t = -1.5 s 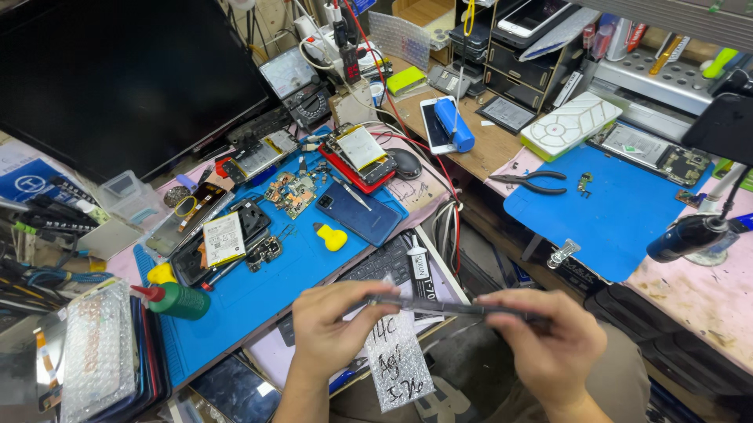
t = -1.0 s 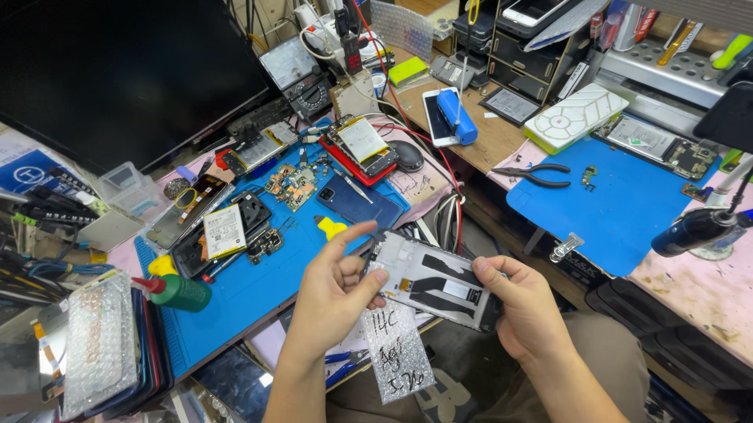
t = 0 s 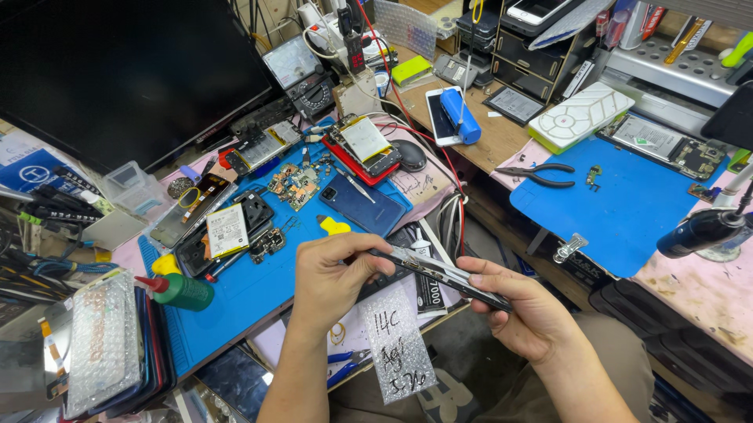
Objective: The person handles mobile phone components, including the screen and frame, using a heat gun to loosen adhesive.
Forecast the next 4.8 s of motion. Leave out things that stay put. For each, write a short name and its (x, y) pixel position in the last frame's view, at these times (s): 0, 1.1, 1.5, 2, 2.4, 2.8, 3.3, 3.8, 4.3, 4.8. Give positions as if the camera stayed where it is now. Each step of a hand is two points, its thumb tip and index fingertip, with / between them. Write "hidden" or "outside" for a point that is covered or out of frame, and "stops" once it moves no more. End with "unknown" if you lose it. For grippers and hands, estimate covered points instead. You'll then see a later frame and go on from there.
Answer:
black and silver phone frame: (442, 277) (403, 255) (406, 255) (448, 225) (518, 195) (504, 221) (515, 229) (514, 233) (581, 235) (685, 398)
phone screen with flex cable: (412, 269) (374, 257) (360, 247) (398, 278) (355, 296) (268, 278) (274, 279) (281, 269) stops
left hand: (388, 255)/(387, 247) (401, 294)/(363, 200) (378, 279)/(333, 201) (390, 266)/(400, 226) (304, 272)/(368, 253) (270, 273)/(245, 240) (276, 272)/(253, 251) (339, 285)/(336, 265) (597, 372)/(576, 300) (619, 383)/(639, 377)
right hand: (480, 278)/(462, 264) (414, 332)/(432, 256) (418, 335)/(438, 256) (454, 302)/(466, 231) (564, 239)/(498, 220) (544, 241)/(521, 257) (545, 245)/(536, 268) (542, 247)/(539, 275) (615, 271)/(579, 275) outside

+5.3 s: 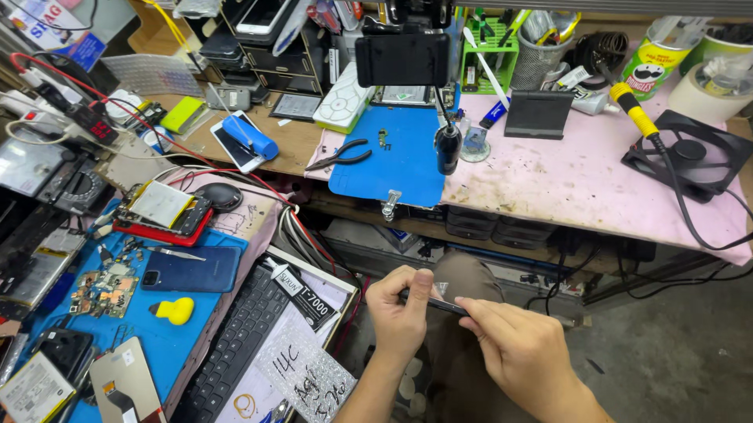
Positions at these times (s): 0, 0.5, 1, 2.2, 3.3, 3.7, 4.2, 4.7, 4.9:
black and silver phone frame: (445, 305) (454, 305) (454, 306) (447, 254) outside outside outside outside outside
left hand: (428, 271)/(432, 297) (438, 262)/(434, 291) (442, 265)/(433, 292) (374, 251)/(391, 236) outside outside outside outside outside
right hand: (468, 321)/(461, 299) (472, 314)/(469, 308) (475, 312)/(472, 307) (519, 285)/(499, 260) outside outside outside outside outside

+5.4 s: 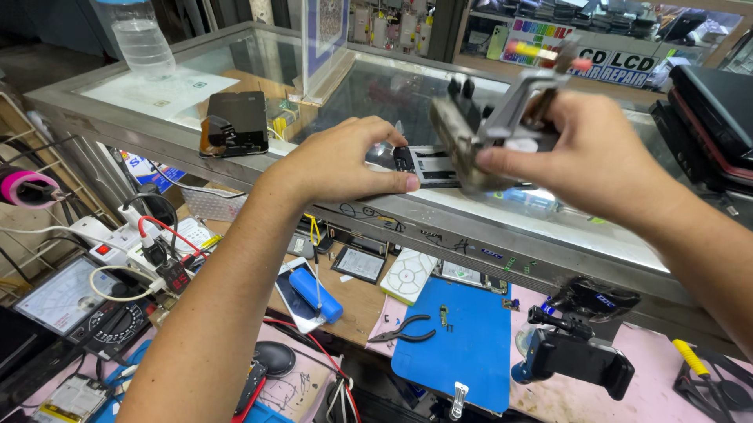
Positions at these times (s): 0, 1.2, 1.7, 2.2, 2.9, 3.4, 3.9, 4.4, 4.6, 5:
black and silver phone frame: (440, 167) (436, 169) (447, 169) (431, 167) (465, 178) (465, 178) outside outside outside outside
metal screw press clamp: (500, 132) (493, 133) (496, 115) (484, 130) (537, 98) (519, 113) stops
left hand: (416, 190)/(399, 147) (415, 192)/(394, 147) (408, 193)/(392, 150) (411, 190)/(394, 145) (404, 195)/(397, 149) (400, 175)/(397, 152) (639, 414)/(608, 360) outside outside outside
right hand: (490, 165)/(505, 133) (486, 173)/(497, 138) (482, 153)/(494, 132) (478, 170)/(496, 136) (524, 124)/(543, 109) (590, 114)/(615, 46) outside/(733, 383) outside outside outside

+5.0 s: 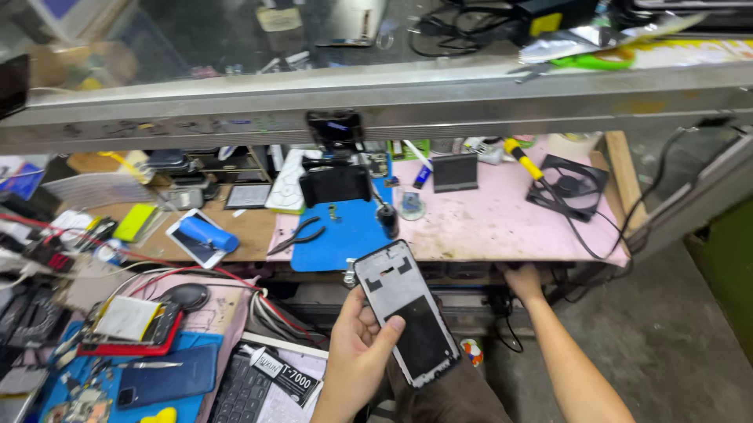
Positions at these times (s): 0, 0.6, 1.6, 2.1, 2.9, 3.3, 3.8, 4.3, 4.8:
black and silver phone frame: (407, 313) (340, 348) (311, 354) (268, 354) (269, 336) (267, 333) (270, 322) (274, 325) (263, 321)
black heat gun with metal nozzle: hidden hidden (470, 320) (409, 346) (396, 347) (386, 340) (378, 338) (370, 342) (376, 332)
left hand: (397, 319)/(386, 281) (330, 326)/(362, 276) (293, 375)/(327, 298) (230, 365)/(285, 326) (294, 389)/(242, 320) (275, 376)/(265, 323) (262, 372)/(272, 320) (262, 368)/(278, 323) (260, 377)/(267, 323)
right hand: (492, 258)/(506, 248) (487, 246)/(494, 229) (474, 355)/(476, 322) (423, 372)/(427, 342) (408, 367)/(413, 344) (394, 363)/(400, 342) (388, 361)/(393, 340) stops

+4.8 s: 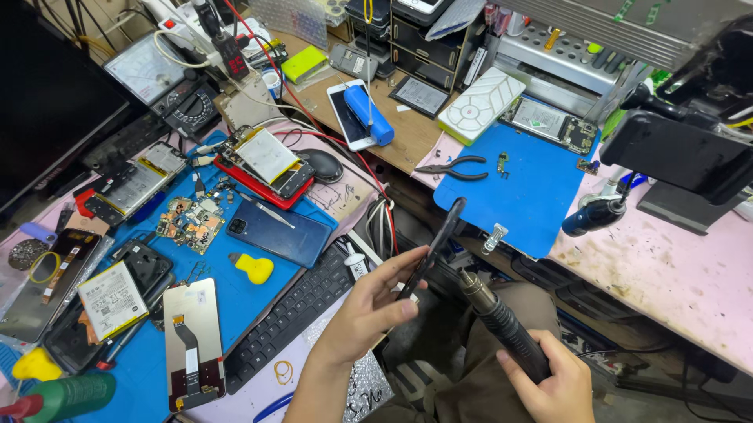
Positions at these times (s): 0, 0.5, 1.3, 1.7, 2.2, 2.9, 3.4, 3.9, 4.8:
black and silver phone frame: (432, 253) (434, 266) (436, 268) (426, 273) (427, 272) (424, 272) (422, 273) (426, 274) (397, 253)
left hand: (414, 307)/(425, 253) (429, 329)/(429, 260) (429, 330)/(424, 259) (402, 290)/(423, 252) (396, 287)/(422, 253) (395, 286)/(422, 254) (394, 294)/(422, 257) (388, 290)/(433, 269) (401, 280)/(380, 236)

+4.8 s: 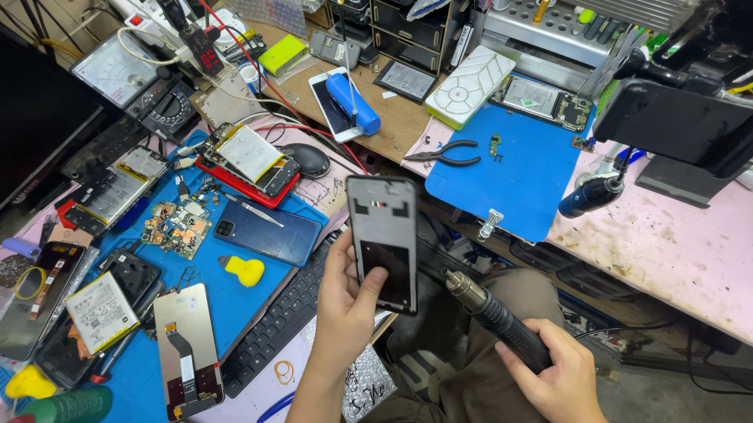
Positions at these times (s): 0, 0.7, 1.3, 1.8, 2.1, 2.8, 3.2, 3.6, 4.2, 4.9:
black and silver phone frame: (384, 244) (401, 262) (397, 281) (424, 290) (422, 282) (422, 278) (423, 279) (422, 280) (421, 281) (417, 283)
black heat gun with metal nozzle: (497, 318) (495, 317) (485, 321) (485, 321) (483, 320) (482, 320) stops
left hand: (388, 273)/(365, 228) (379, 280)/(379, 252) (367, 268)/(427, 271) (388, 282)/(433, 280) (412, 316)/(428, 277) (414, 326)/(425, 274) (413, 327)/(427, 280) (413, 326)/(425, 278) (417, 321)/(426, 278) (391, 289)/(421, 275)

